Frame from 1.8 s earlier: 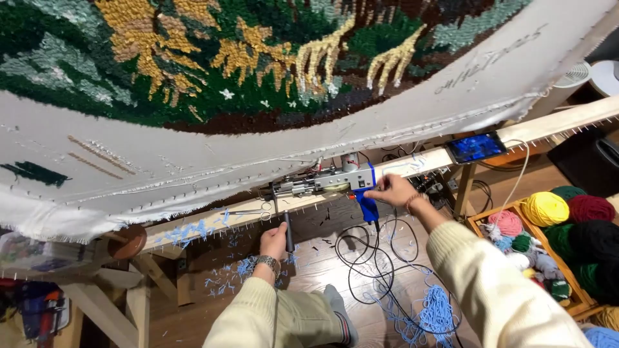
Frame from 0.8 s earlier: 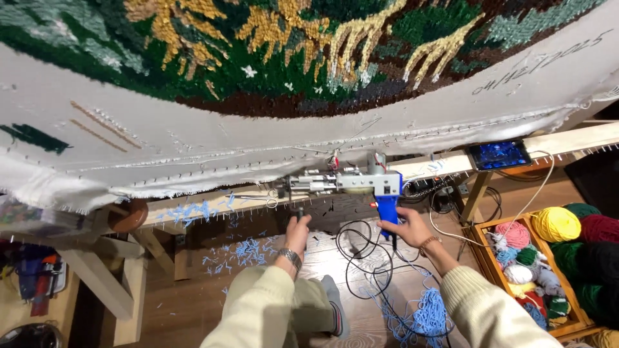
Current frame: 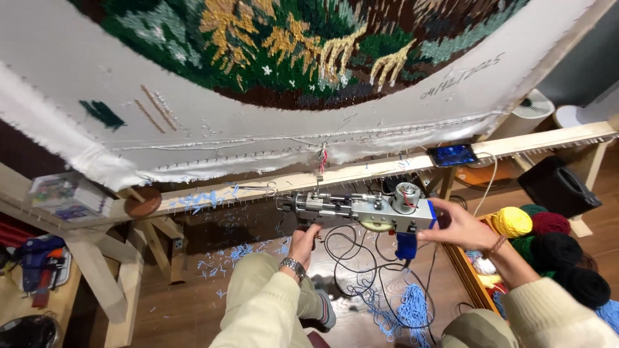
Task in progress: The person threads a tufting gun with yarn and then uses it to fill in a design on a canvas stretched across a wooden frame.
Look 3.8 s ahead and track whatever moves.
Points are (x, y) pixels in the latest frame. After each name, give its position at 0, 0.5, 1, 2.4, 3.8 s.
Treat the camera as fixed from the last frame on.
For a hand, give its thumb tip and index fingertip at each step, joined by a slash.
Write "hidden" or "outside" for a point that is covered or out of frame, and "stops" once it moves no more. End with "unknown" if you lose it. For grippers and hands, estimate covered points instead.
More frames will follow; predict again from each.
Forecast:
silver and blue tufting gun: (368, 211) (341, 234) (348, 255) (350, 267) (350, 267)
loose light blue yarn: (413, 307) (413, 307) (413, 307) (402, 201) (298, 158)
wire yarn threader with red and white tassel: (323, 158) (323, 158) (323, 158) (323, 158) (292, 161)
black power cord: (358, 261) (351, 294) (343, 302) (361, 302) (361, 302)
left hand: (319, 232)/(316, 236) (283, 246)/(283, 248) (281, 260)/(282, 261) (265, 282)/(264, 275) (298, 173)/(292, 156)
right hand: (430, 244)/(427, 219) (392, 282)/(395, 249) (406, 314)/(408, 274) (426, 203)/(416, 204) (307, 153)/(304, 154)

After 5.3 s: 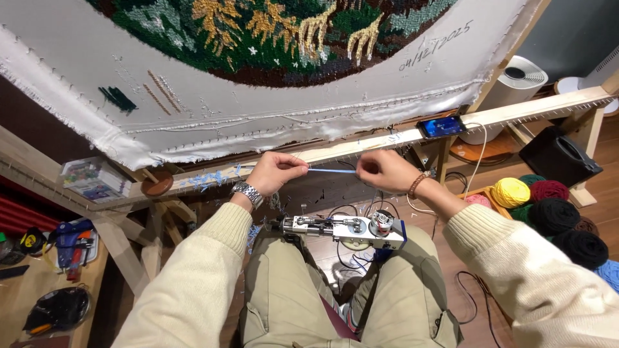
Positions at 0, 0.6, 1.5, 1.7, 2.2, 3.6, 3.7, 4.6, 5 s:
loose light blue yarn: (332, 171) (318, 198) (306, 205) (303, 206) (298, 177) (273, 208) (272, 215) (282, 198) (282, 205)
left hand: (307, 170)/(308, 165) (316, 199)/(318, 191) (300, 211)/(302, 204) (298, 206)/(300, 203) (249, 218)/(259, 215) (267, 233)/(268, 225) (268, 233)/(269, 225) (278, 215)/(280, 208) (281, 215)/(280, 200)
right hand: (358, 178)/(358, 177) (321, 201)/(317, 199) (309, 209)/(306, 201) (302, 212)/(301, 205) (293, 170)/(291, 172) (278, 204)/(279, 202) (272, 216)/(275, 214) (282, 201)/(279, 197) (283, 204)/(285, 203)

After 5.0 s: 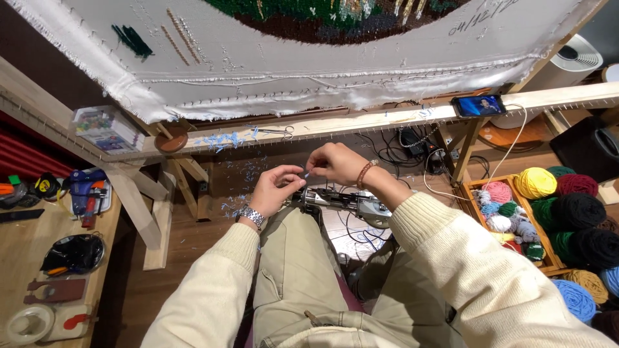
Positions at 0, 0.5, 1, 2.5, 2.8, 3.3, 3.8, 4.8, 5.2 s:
loose light blue yarn: (306, 175) (305, 177) (303, 178) (289, 192) (290, 190) (283, 176) (292, 179) (310, 184) (310, 184)
left hand: (304, 184)/(303, 169) (299, 178)/(305, 175) (298, 180)/(299, 180) (281, 204)/(283, 198) (264, 215)/(266, 210) (277, 185)/(277, 176) (280, 172)/(272, 158) (293, 202)/(297, 187) (287, 205)/(286, 194)
right hand: (309, 173)/(310, 172) (309, 175)/(305, 175) (306, 179)/(302, 179) (297, 193)/(291, 182) (298, 191)/(292, 185) (283, 167)/(281, 162) (301, 124)/(296, 116) (363, 58)/(362, 51) (309, 121)/(306, 119)

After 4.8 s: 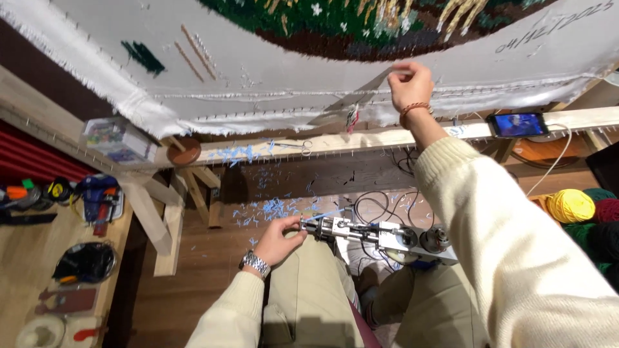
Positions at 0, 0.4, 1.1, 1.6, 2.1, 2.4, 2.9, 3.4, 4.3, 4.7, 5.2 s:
silver and blue tufting gun: (379, 238) (380, 251) (390, 269) (402, 276) (401, 275) (410, 273) (488, 319) outside outside hidden hidden
loose light blue yarn: (327, 214) (327, 214) (327, 213) (341, 207) (329, 210) (329, 210) (354, 196) (377, 149) (491, 51) outside hidden
black power cord: (375, 208) (375, 208) (375, 208) (375, 208) (375, 208) (375, 208) (407, 277) (418, 272) (495, 213) outside hidden
left hand: (306, 233)/(311, 216) (300, 235)/(299, 222) (320, 247)/(311, 229) (322, 246)/(314, 231) (324, 245)/(318, 232) (325, 243)/(321, 230) (348, 232)/(346, 235) (364, 189)/(362, 198) (518, 131)/(485, 131) outside unknown
right hand: (391, 76)/(390, 68) (328, 151)/(324, 147) (353, 228)/(340, 216) (370, 224)/(365, 215) (389, 222)/(382, 205) (469, 280)/(448, 238) (467, 300)/(467, 267) (530, 315)/(543, 258) outside outside unknown

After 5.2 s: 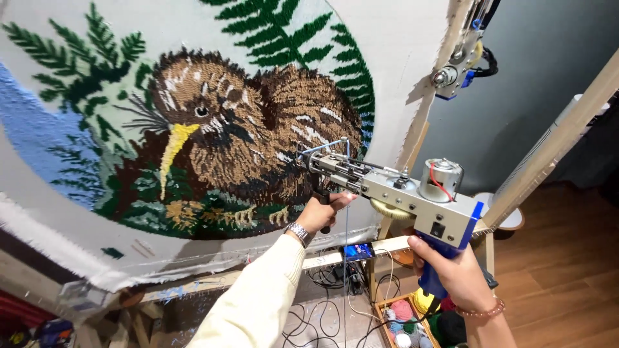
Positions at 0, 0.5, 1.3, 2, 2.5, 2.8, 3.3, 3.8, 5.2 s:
silver and blue tufting gun: (399, 195) (398, 228) (448, 189) (441, 180) (417, 229) (370, 267) (280, 276) (300, 281) (320, 281)
loose light blue yarn: (324, 146) (319, 172) (387, 135) (375, 259) outside outside outside outside outside
black power cord: (314, 324) outside (340, 289) (372, 301) (392, 309) (384, 326) (375, 328) (334, 275) (341, 323)
left hand: (350, 200)/(354, 196) (349, 227)/(352, 227) (404, 185)/(405, 185) (388, 179)/(398, 177) (365, 223)/(366, 234) (328, 261)/(334, 261) (275, 272)/(281, 270) (284, 254)/(289, 253) (296, 278)/(299, 282)
right hand: (413, 241)/(411, 238) (421, 281)/(418, 271) (445, 230)/(447, 229) (441, 206)/(446, 205) (446, 260)/(440, 257) (429, 326)/(413, 286) (390, 346)/(385, 333) outside outside

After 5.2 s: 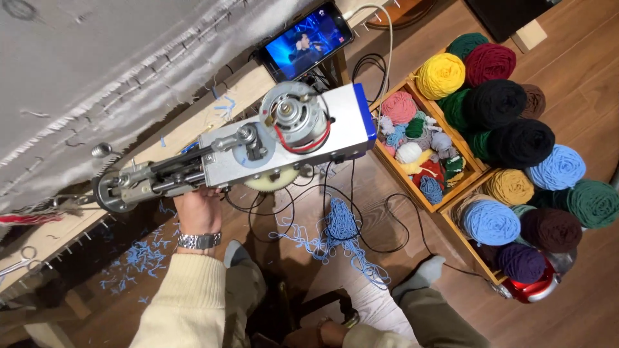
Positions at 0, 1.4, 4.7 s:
silver and blue tufting gun: (251, 150) (111, 339) hidden
loose light blue yarn: (340, 224) (340, 224) (323, 230)
black power cord: (324, 208) (202, 225) hidden
left hand: (195, 173)/(207, 176) (38, 317)/(63, 311) unknown
right hand: outside (206, 207)/(200, 201) (317, 151)/(319, 149)

